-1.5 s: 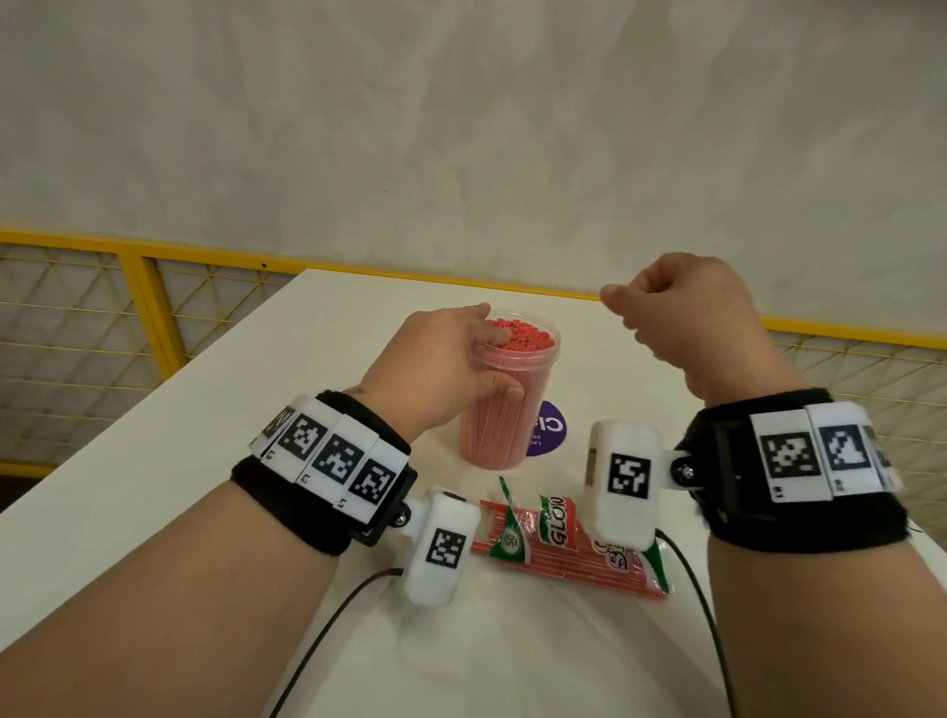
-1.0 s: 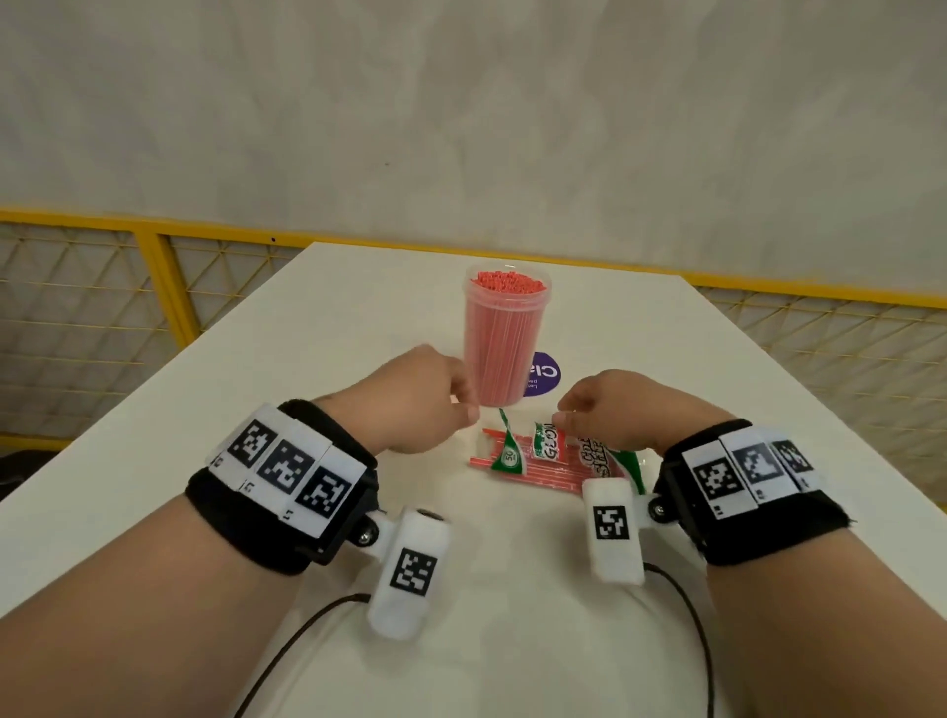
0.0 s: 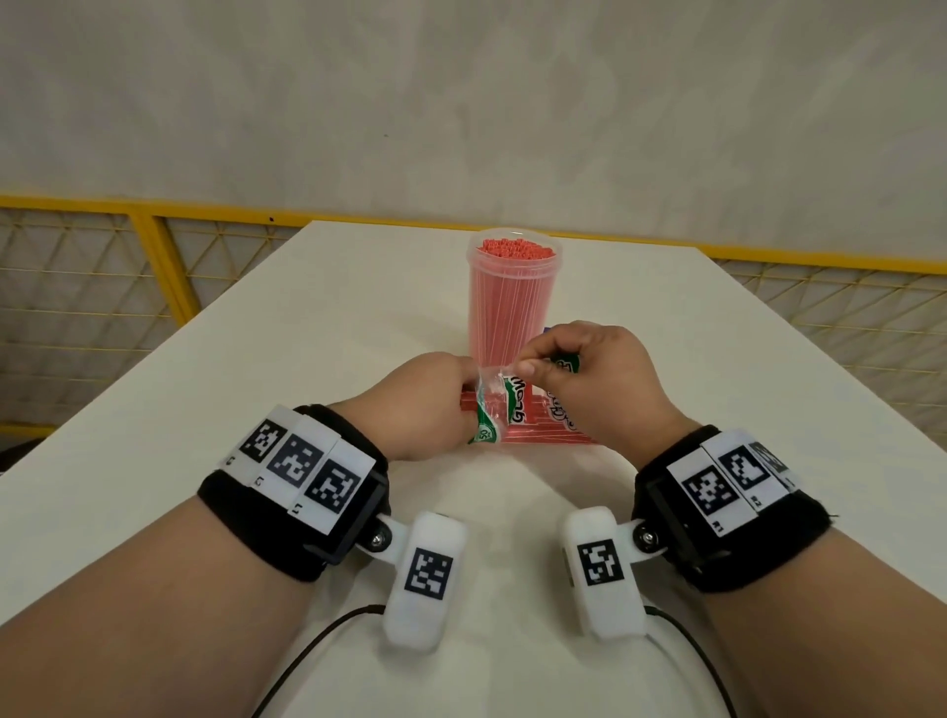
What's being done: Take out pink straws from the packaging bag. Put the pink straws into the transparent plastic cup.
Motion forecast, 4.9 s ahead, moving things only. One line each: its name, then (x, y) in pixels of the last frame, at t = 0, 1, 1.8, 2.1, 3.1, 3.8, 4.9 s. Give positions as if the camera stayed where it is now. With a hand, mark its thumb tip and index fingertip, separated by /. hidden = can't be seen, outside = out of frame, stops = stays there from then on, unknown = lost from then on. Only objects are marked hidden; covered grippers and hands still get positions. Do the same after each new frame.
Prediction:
plastic straw packaging bag: (530, 409) (533, 410) (589, 390) stops
bunch of pink straws: hidden (461, 392) (463, 369) (487, 366) (506, 388) (556, 298) (491, 200)
left hand: (481, 413)/(485, 412) (439, 391)/(430, 387) (391, 352)/(396, 350) (438, 343)/(459, 343) (479, 356)/(538, 295) (489, 279)/(457, 306) (507, 198)/(517, 222)
right hand: (513, 363)/(515, 365) (524, 360)/(526, 373) (501, 353)/(506, 329) (490, 394)/(477, 376) (470, 387)/(463, 378) (535, 253)/(497, 289) (523, 164)/(534, 139)

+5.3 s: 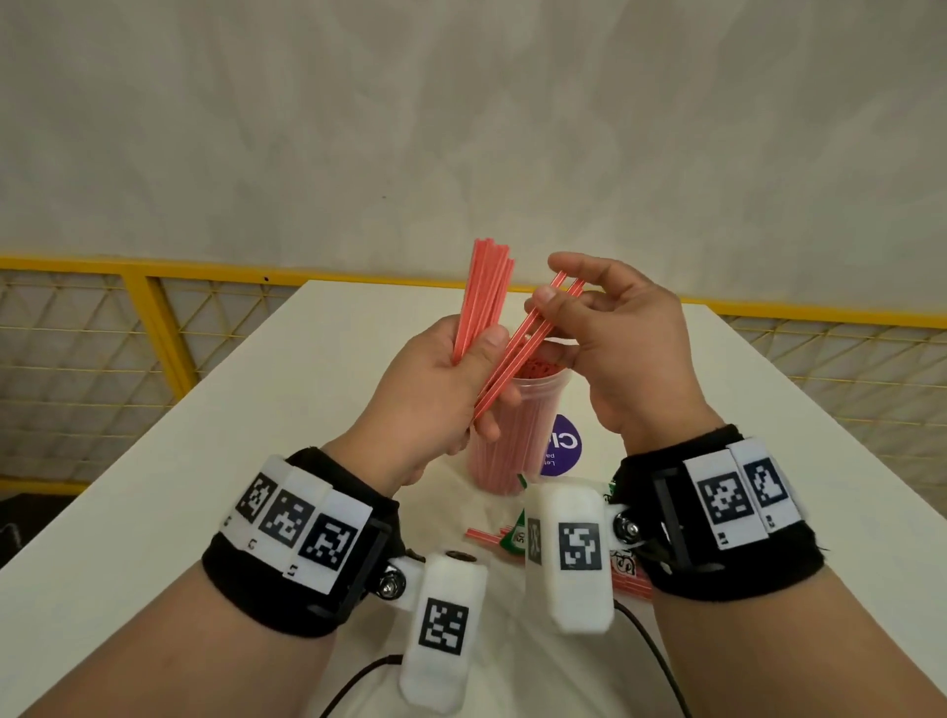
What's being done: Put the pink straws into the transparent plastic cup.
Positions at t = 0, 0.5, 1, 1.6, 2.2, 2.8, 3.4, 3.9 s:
bunch of pink straws: (476, 323) (493, 335) (476, 325) (441, 304) (471, 319) (464, 305) (469, 314) (469, 314)
left hand: (495, 317)/(508, 333) (509, 344)/(508, 346) (491, 332)/(493, 347) (459, 301)/(471, 323) (513, 329)/(516, 347) (492, 300)/(505, 318) (488, 317)/(498, 337) (484, 317)/(491, 338)
right hand: (540, 288)/(549, 257) (606, 264)/(629, 232) (592, 264)/(608, 226) (506, 349)/(493, 335) (518, 295)/(538, 243) (525, 291)/(548, 236) (632, 274)/(665, 231) (591, 287)/(608, 238)

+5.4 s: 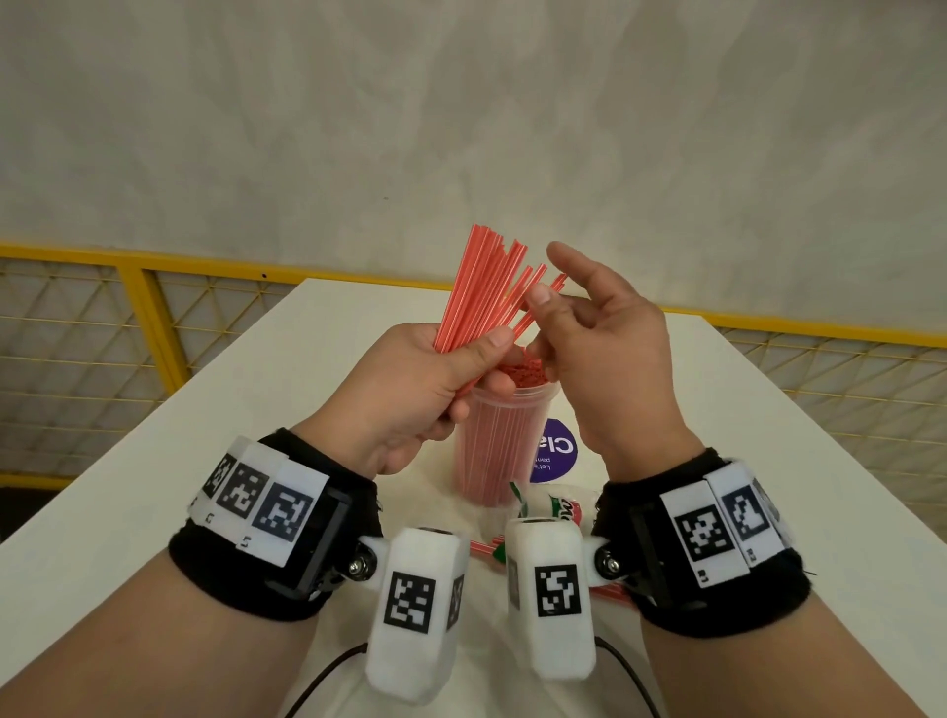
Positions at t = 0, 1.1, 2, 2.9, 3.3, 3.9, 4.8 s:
bunch of pink straws: (473, 308) (497, 335) (436, 301) (475, 307) (473, 304) (477, 309) (446, 297)
left hand: (504, 327)/(517, 355) (505, 349)/(516, 342) (452, 307)/(469, 321) (504, 330)/(514, 349) (497, 314)/(510, 339) (490, 319)/(503, 330) (459, 304)/(480, 319)
right hand: (533, 285)/(549, 243) (635, 274)/(656, 243) (507, 359)/(496, 347) (525, 289)/(557, 228) (536, 291)/(554, 243) (647, 259)/(688, 236) (510, 339)/(494, 330)

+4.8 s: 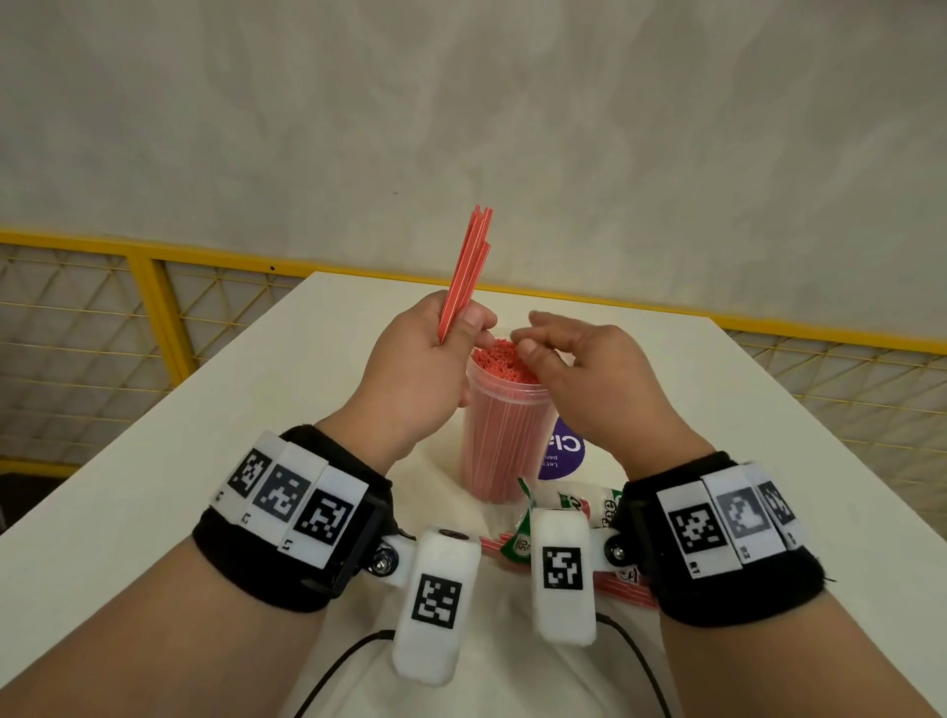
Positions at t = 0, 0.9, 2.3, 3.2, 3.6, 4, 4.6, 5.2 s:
bunch of pink straws: (460, 290) (459, 293) (488, 310) (476, 307) (456, 297) (459, 299) (470, 296) (483, 304)
left hand: (473, 297)/(493, 312) (484, 303)/(506, 328) (505, 317)/(526, 342) (492, 318)/(512, 335) (473, 303)/(495, 321) (475, 306)/(494, 322) (503, 302)/(523, 345) (515, 316)/(537, 360)
right hand: (522, 334)/(506, 324) (535, 322)/(550, 297) (645, 256)/(694, 221) (614, 292)/(629, 237) (568, 305)/(561, 254) (529, 343)/(512, 348) (545, 279)/(560, 245) (554, 278)/(576, 247)

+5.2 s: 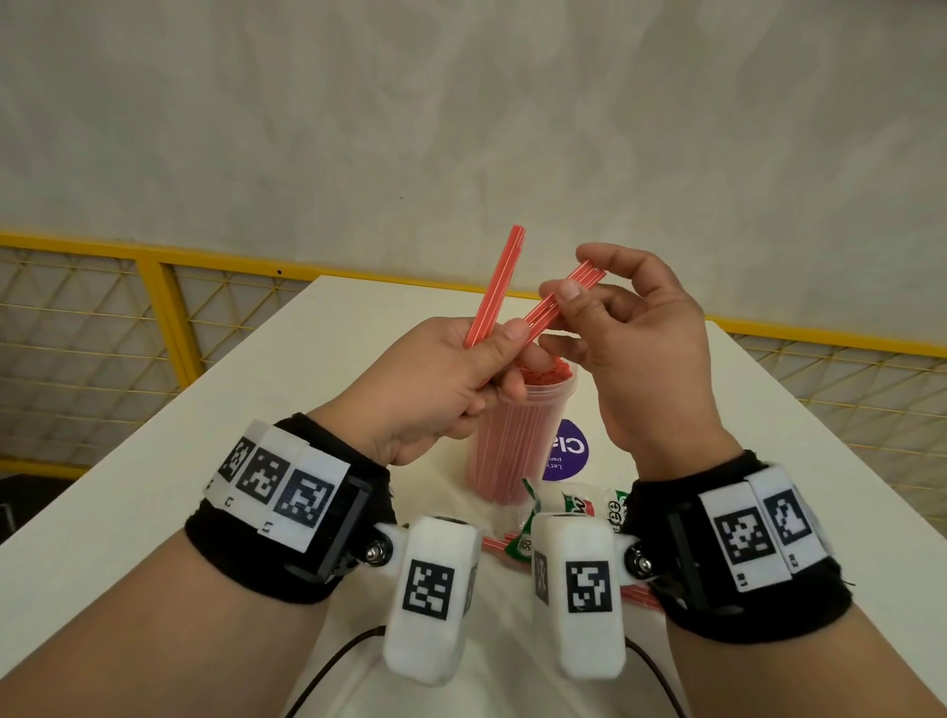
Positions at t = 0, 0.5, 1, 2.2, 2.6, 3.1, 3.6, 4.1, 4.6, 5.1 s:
bunch of pink straws: (488, 306) (506, 333) (496, 335) (450, 282) (483, 293) (527, 325) (580, 296) (600, 317) hidden hidden
left hand: (520, 319)/(541, 362) (550, 357)/(538, 348) (556, 402)/(522, 362) (420, 257)/(479, 315) (482, 281)/(499, 346) (497, 258)/(524, 389) (513, 278)/(495, 321) (536, 422)/(528, 361) (543, 424)/(503, 340) (541, 429)/(498, 332)
right hand: (558, 282)/(580, 251) (647, 266)/(693, 239) (627, 277)/(657, 246) (529, 343)/(528, 337) (550, 295)/(563, 271) (539, 289)/(536, 248) (606, 263)/(619, 235) (636, 276)/(646, 247) (530, 341)/(513, 314) (581, 388)/(507, 343)

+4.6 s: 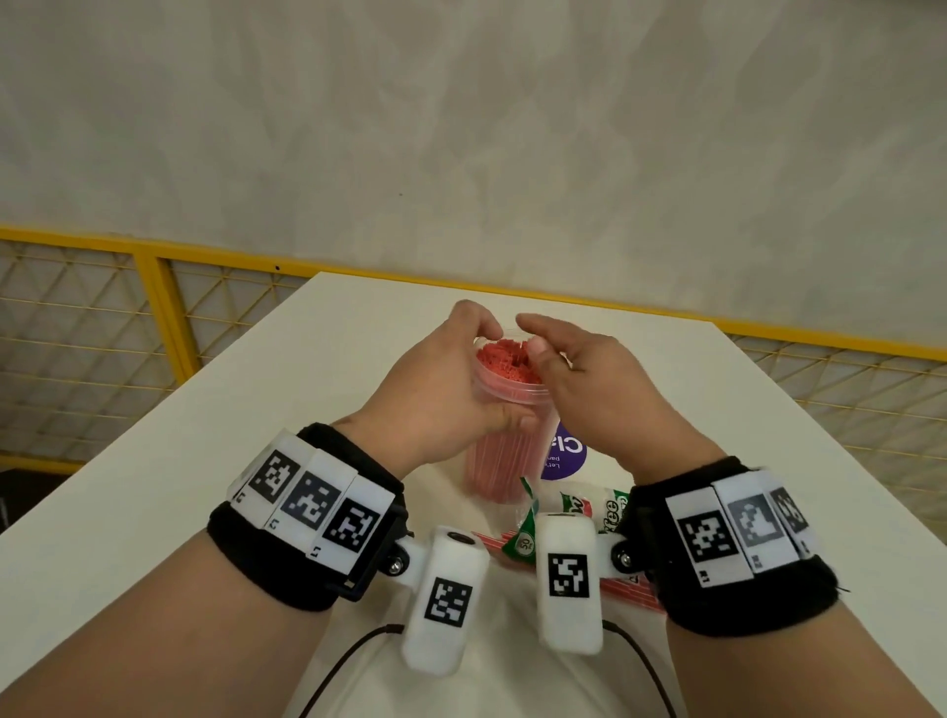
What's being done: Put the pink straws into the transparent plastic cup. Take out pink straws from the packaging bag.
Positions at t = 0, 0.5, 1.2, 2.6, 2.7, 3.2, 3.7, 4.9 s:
plastic straw packaging bag: (592, 512) (592, 512) (592, 512) (537, 582) (535, 581) (523, 556) (569, 550) (487, 543)
bunch of pink straws: hidden hidden hidden (540, 561) (539, 563) (505, 537) (422, 456) (533, 550)
left hand: (542, 423)/(502, 338) (539, 428)/(497, 330) (539, 424)/(525, 351) (488, 550)/(490, 555) (488, 551)/(483, 558) (418, 516)/(433, 515) (378, 470)/(362, 487) (490, 494)/(572, 451)
right hand: (530, 339)/(513, 312) (580, 387)/(506, 341) (587, 389)/(521, 334) (519, 490)/(504, 491) (518, 493)/(502, 492) (505, 481)/(504, 496) (553, 492)/(562, 500) (505, 539)/(509, 525)

